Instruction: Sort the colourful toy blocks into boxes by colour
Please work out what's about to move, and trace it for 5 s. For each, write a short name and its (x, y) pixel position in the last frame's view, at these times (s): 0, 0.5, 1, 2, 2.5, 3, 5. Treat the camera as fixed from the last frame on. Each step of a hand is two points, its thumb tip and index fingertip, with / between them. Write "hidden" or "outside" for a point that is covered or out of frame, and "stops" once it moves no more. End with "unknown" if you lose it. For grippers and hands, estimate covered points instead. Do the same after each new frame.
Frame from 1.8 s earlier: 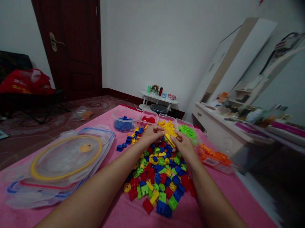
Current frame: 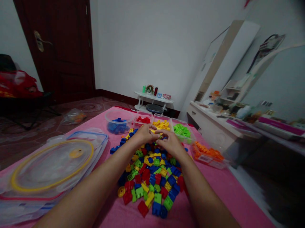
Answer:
left hand: (161, 137)/(157, 130) (159, 139)/(158, 138) (154, 146)/(157, 142) (151, 149)/(156, 148) (153, 151)/(157, 149) (153, 145)/(157, 143) (146, 137)/(142, 137)
right hand: (158, 142)/(154, 134) (180, 126)/(182, 121) (168, 146)/(168, 144) (163, 147)/(160, 144) (162, 150)/(157, 146) (163, 146)/(162, 144) (165, 140)/(162, 139)

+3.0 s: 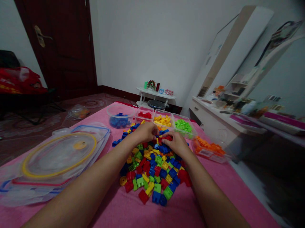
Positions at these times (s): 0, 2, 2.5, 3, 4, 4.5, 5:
left hand: (155, 138)/(158, 136) (147, 131)/(143, 131) (145, 127)/(143, 126) (150, 125)/(147, 126) (144, 137)/(145, 135) (148, 148)/(149, 140) (151, 146)/(151, 143)
right hand: (164, 140)/(163, 137) (166, 133)/(163, 133) (168, 132)/(164, 133) (169, 132)/(165, 131) (162, 144)/(156, 134) (167, 140)/(163, 134) (162, 148)/(156, 145)

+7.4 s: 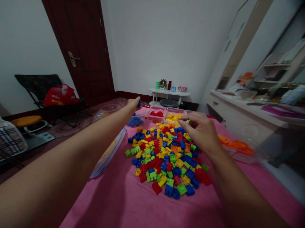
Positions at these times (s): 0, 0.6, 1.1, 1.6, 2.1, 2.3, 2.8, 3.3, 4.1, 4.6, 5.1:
left hand: (141, 97)/(141, 100) (148, 110)/(150, 115) unknown
right hand: (182, 121)/(179, 121) (181, 121)/(178, 122) (178, 123)/(175, 123) (177, 124)/(172, 125) (176, 125)/(172, 126) (174, 127)/(170, 128) (179, 135)/(174, 132) (173, 140)/(170, 131) (172, 134)/(168, 132) (169, 135)/(167, 133) (166, 140)/(161, 127)

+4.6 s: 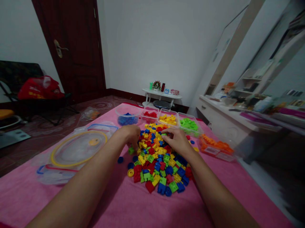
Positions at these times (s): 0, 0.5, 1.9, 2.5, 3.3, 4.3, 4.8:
left hand: (136, 150)/(135, 146) (153, 134)/(152, 133) (161, 134)/(161, 137) (165, 140)/(158, 143) (167, 132)/(165, 143) (138, 131)/(138, 128) (147, 123)/(150, 125)
right hand: (164, 136)/(161, 133) (161, 140)/(156, 128) (187, 144)/(184, 141) (180, 141)/(176, 141) (171, 132)/(171, 131) (167, 135)/(165, 134) (162, 145)/(156, 138)

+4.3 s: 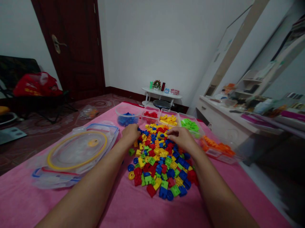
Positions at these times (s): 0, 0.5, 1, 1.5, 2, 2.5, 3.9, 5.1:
blue toy block: hidden hidden hidden hidden hidden hidden (171, 137) (152, 115)
left hand: (139, 132)/(139, 128) (148, 123)/(151, 126) (154, 144)/(153, 140) (163, 127)/(162, 129) (147, 110)/(146, 111) (139, 117)/(136, 115) (163, 139)/(167, 139) (156, 110)/(157, 112)
right hand: (169, 136)/(166, 135) (163, 147)/(157, 139) (165, 143)/(162, 138) (165, 132)/(162, 126) (168, 130)/(165, 122) (170, 128)/(166, 124) (169, 141)/(170, 137) (176, 127)/(173, 121)

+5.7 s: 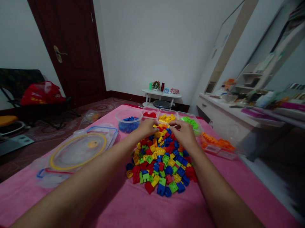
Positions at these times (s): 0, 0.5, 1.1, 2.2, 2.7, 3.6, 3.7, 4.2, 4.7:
yellow toy block: hidden hidden (166, 136) (164, 130) hidden hidden hidden hidden hidden
left hand: (158, 130)/(158, 126) (158, 136)/(157, 133) (159, 136)/(159, 134) (155, 124)/(157, 123) (153, 132)/(153, 129) (146, 130)/(148, 126) stops
right hand: (172, 127)/(169, 125) (166, 137)/(162, 129) (163, 138)/(163, 133) (164, 134)/(164, 128) (174, 111)/(176, 106) (148, 126)/(150, 129) (149, 129)/(154, 134) (150, 127)/(145, 124) (152, 130)/(153, 132)

